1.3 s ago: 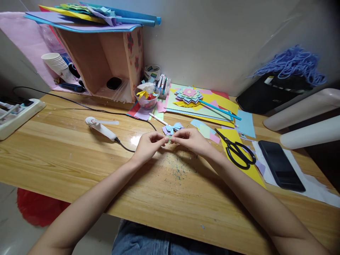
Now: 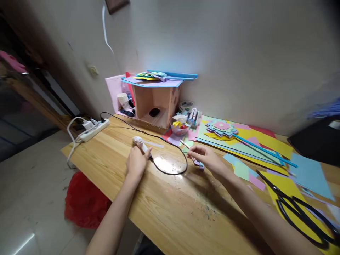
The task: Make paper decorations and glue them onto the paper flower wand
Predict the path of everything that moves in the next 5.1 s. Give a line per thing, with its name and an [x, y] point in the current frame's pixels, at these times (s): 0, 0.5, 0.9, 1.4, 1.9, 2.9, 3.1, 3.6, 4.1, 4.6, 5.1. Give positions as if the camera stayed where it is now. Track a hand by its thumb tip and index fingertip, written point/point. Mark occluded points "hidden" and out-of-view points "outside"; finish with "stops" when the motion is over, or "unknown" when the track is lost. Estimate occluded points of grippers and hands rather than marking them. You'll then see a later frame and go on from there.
white hot glue gun: [128, 142] [119, 140] stops
black scissors: [295, 209] [295, 209] [295, 209] [295, 209] [285, 194] [282, 213] [280, 213] [275, 213] stops
small light green paper piece: [185, 151] [172, 151] [191, 159] [278, 179] [266, 174] [277, 179] [277, 180] [274, 179] [276, 180] [275, 175] [274, 178]
right hand: [188, 152]/[189, 155] [174, 151]/[176, 155] [191, 161]/[193, 165] [278, 186]/[273, 187] [294, 208]/[294, 201] [293, 211]/[254, 209] [291, 212]/[255, 213] [277, 212]/[259, 218] unknown

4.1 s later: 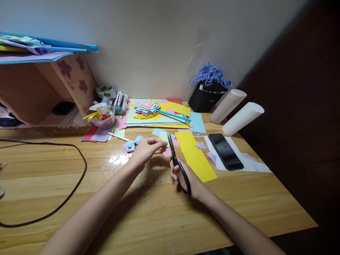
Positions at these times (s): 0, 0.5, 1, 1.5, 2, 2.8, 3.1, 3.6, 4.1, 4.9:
black scissors: [177, 166] [176, 166] [176, 165] [175, 166] [175, 166] [181, 159] [185, 152] [180, 151] [179, 152] [189, 148]
small light green paper piece: [167, 145] [167, 140] [167, 143] [165, 143] [165, 143] [164, 142] [161, 173] stops
left hand: [170, 142]/[166, 147] [166, 137]/[164, 139] [169, 141]/[166, 145] [169, 141]/[166, 147] [169, 141]/[166, 147] [169, 142]/[165, 147] [166, 159]/[161, 166] [171, 149]/[169, 152] [164, 146]/[163, 150] [94, 109]/[95, 112]

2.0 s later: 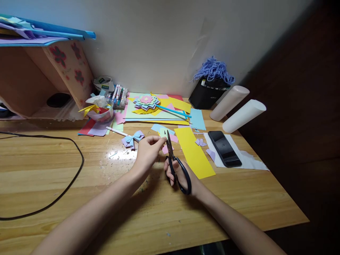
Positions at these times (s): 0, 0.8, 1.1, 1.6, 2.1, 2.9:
black scissors: [174, 162] [180, 155] [184, 148] [179, 148] [178, 148] [188, 145]
small light green paper piece: [165, 139] [163, 138] [159, 169] stops
left hand: [169, 137]/[165, 143] [168, 137]/[164, 143] [165, 155]/[159, 162] [171, 145]/[168, 148] [164, 141]/[162, 146] [90, 102]/[91, 105]
right hand: [174, 161]/[165, 170] [173, 154]/[173, 161] [175, 155]/[182, 150] [173, 156]/[181, 142] [172, 156]/[181, 140] [184, 148]/[192, 138]

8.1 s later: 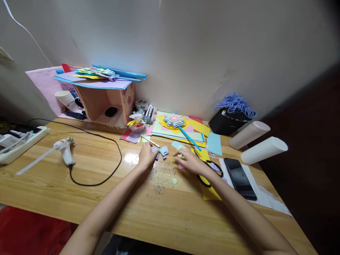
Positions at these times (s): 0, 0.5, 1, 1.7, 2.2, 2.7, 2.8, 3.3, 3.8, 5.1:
white hot glue gun: [66, 151] [66, 151] [64, 156] [80, 161] [80, 166] [81, 165] [80, 165] [78, 149] [71, 150] [71, 150]
small light green paper piece: [174, 181] hidden hidden hidden hidden hidden hidden hidden hidden [167, 148]
blue and purple paper bow: [160, 152] [144, 160] [40, 197] [50, 177] [54, 175] [51, 175] [52, 175] [13, 195] [87, 177] [154, 153]
left hand: [158, 150]/[154, 146] [139, 157]/[136, 157] [29, 196]/[28, 196] [36, 179]/[36, 178] [43, 175]/[42, 174] [41, 174]/[40, 174] [41, 175]/[40, 174] outside [76, 174]/[79, 173] [149, 147]/[146, 146]
right hand: [177, 157]/[176, 155] [159, 160]/[158, 162] [63, 161]/[75, 154] [76, 171]/[79, 172] [78, 176]/[81, 177] [77, 176]/[79, 177] [76, 176]/[78, 177] [73, 159]/[73, 159] [97, 155]/[97, 150] [168, 148]/[167, 149]

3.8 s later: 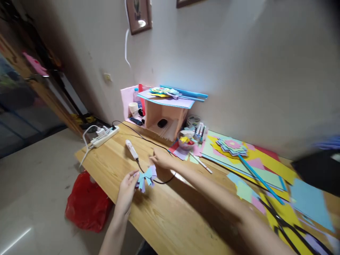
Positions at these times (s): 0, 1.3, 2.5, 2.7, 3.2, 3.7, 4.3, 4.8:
small light green paper piece: hidden [233, 179] [207, 175] [207, 175] [210, 176] [212, 176] [213, 179] [214, 179]
blue and purple paper bow: [146, 178] [209, 178] [206, 177] [206, 178] [208, 180] [210, 180] [213, 181] [214, 182]
left hand: [142, 173]/[140, 170] [205, 170]/[199, 167] [205, 172]/[199, 170] [205, 172]/[199, 169] [206, 173]/[200, 170] [210, 175]/[200, 169] [212, 177]/[203, 171] [213, 177]/[203, 171]
right hand: [153, 159]/[152, 154] [235, 181]/[232, 181] [213, 179]/[208, 178] [213, 179]/[208, 179] [217, 181]/[209, 181] [220, 180]/[214, 178] stops

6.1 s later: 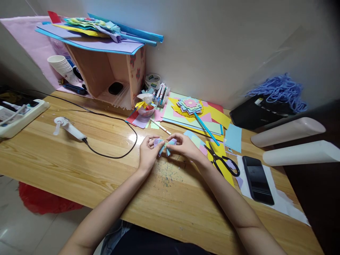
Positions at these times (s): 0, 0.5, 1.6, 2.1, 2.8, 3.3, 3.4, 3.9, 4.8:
blue and purple paper bow: [165, 146] [166, 144] [167, 145] [165, 143] [200, 91] [199, 95] [199, 95] [197, 95] [192, 97]
paper flower wand with blue stem: [190, 106] [190, 106] [190, 106] [192, 105] [208, 63] [196, 65] [194, 66] stops
left hand: [165, 141]/[158, 138] [167, 143]/[159, 136] [168, 146]/[162, 136] [166, 142]/[159, 135] [205, 92]/[189, 89] [204, 94]/[180, 91] [203, 95]/[178, 90] [199, 94]/[177, 89] [191, 95]/[172, 96]
right hand: [167, 146]/[167, 142] [167, 146]/[167, 144] [168, 146]/[168, 149] [204, 127]/[206, 128] [199, 123]/[193, 125] [193, 126]/[187, 129] stops

